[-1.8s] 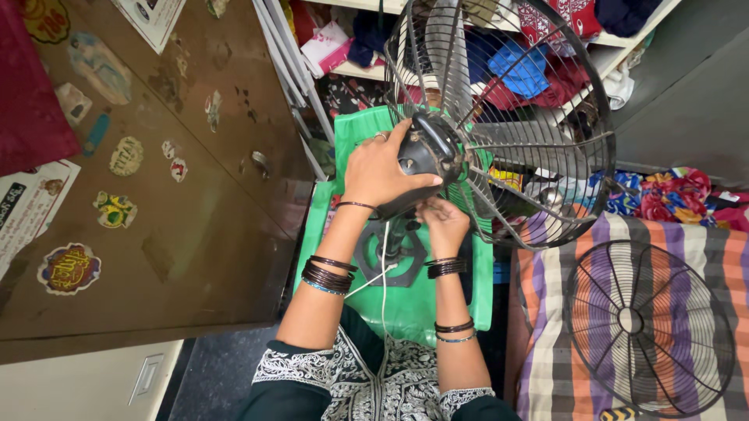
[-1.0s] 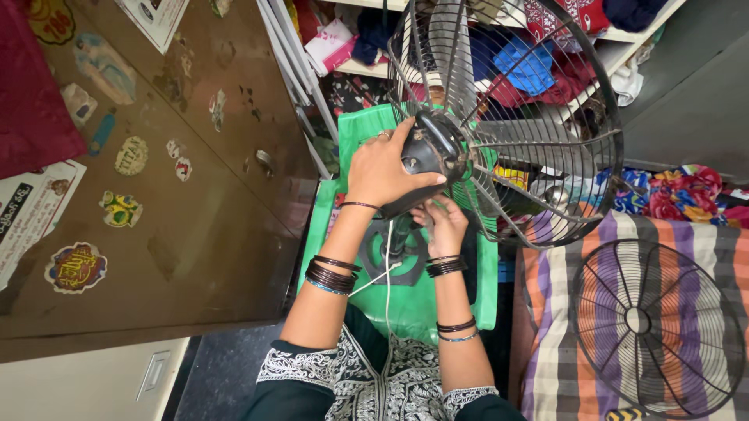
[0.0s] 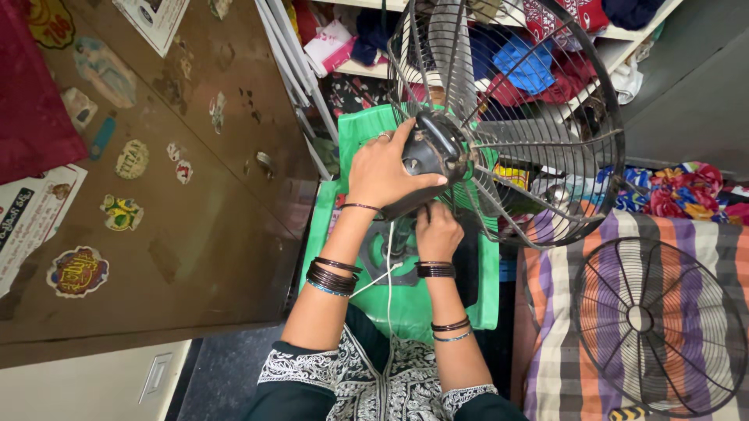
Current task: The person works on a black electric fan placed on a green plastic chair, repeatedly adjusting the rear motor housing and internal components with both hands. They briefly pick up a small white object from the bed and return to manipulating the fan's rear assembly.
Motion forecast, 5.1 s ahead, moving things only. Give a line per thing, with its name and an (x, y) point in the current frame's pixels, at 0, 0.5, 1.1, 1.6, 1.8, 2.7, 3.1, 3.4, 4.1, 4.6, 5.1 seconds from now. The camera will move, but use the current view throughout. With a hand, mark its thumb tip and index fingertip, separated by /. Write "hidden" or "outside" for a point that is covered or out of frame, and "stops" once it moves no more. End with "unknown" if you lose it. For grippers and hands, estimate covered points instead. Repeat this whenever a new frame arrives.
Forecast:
black electric fan: (470, 152) (472, 151) (470, 151) (470, 150) (472, 150) (462, 153) (455, 155) (451, 154) (449, 161) (467, 177) (476, 185)
left hand: (444, 185)/(412, 118) (443, 186)/(411, 119) (446, 185)/(413, 116) (447, 185)/(413, 116) (446, 186)/(414, 116) (442, 187)/(409, 120) (439, 188)/(404, 122) (436, 188)/(402, 124) (434, 189)/(399, 127) (438, 195)/(405, 136) (442, 194)/(401, 151)

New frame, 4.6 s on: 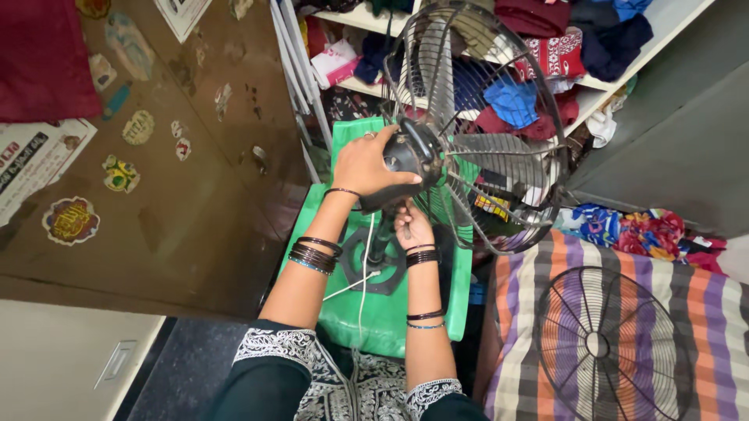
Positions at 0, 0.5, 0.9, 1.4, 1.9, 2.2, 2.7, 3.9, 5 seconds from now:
small thin metal tool: (406, 222) (407, 226) (433, 267) (432, 283) (424, 305) (453, 347) outside hidden hidden
left hand: (417, 185)/(394, 128) (422, 186)/(389, 141) (407, 181)/(387, 140) (387, 191)/(380, 152) (408, 276)/(411, 243) (445, 351)/(455, 324) outside outside outside
right hand: (409, 199)/(406, 200) (411, 211)/(400, 212) (442, 255)/(431, 251) (444, 268)/(435, 262) (436, 288)/(429, 282) (467, 336)/(461, 326) outside outside outside

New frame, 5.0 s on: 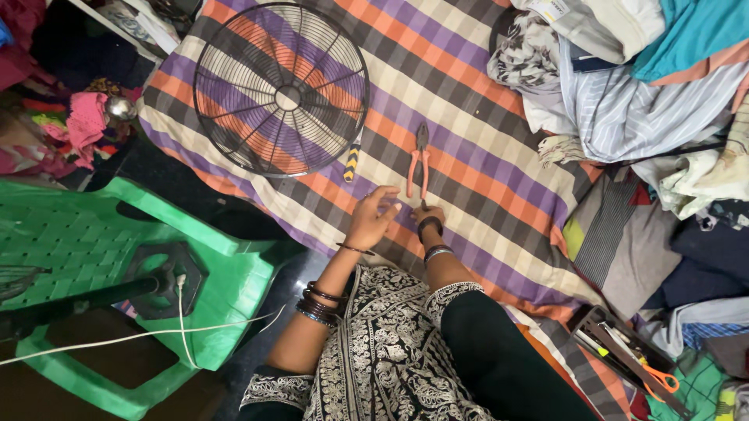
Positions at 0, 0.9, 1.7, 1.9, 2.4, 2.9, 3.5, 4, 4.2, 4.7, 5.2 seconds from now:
black electric fan: (53, 310) (53, 310) (53, 310) (53, 310) (53, 310) (53, 310) (53, 310) outside outside outside outside
small thin metal tool: hidden (399, 187) (259, 227) (200, 260) (99, 308) (42, 310) (26, 282) (43, 245) (33, 251) (26, 254) (18, 257)
tiny whitish fastener: hidden (388, 180) (246, 241) (193, 270) (95, 323) (44, 328) (17, 308) hidden hidden hidden hidden
left hand: (397, 207)/(397, 190) (369, 197)/(368, 186) (235, 241)/(243, 232) (189, 264)/(199, 258) (95, 326)/(102, 321) (49, 322)/(54, 320) outside outside outside outside outside
right hand: (414, 206)/(414, 209) (392, 174)/(391, 170) (245, 244)/(239, 235) (187, 277)/(180, 268) (92, 322)/(90, 324) (38, 338)/(33, 328) (18, 305)/(14, 301) (35, 260)/(27, 254) (20, 260)/(16, 253) (8, 262)/(5, 255) (6, 265)/(8, 257)

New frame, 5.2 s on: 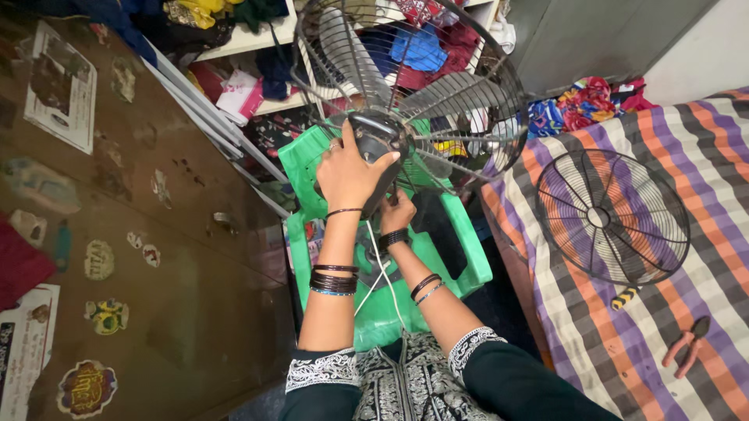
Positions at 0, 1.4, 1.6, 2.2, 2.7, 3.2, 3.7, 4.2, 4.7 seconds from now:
right hand: (383, 194)/(388, 191) (387, 195)/(391, 190) (388, 194)/(391, 189) (390, 187)/(385, 189) (387, 189)/(390, 187) (375, 186)/(385, 181) (386, 174)/(377, 180) (371, 190)/(376, 182) (385, 193)/(383, 198)

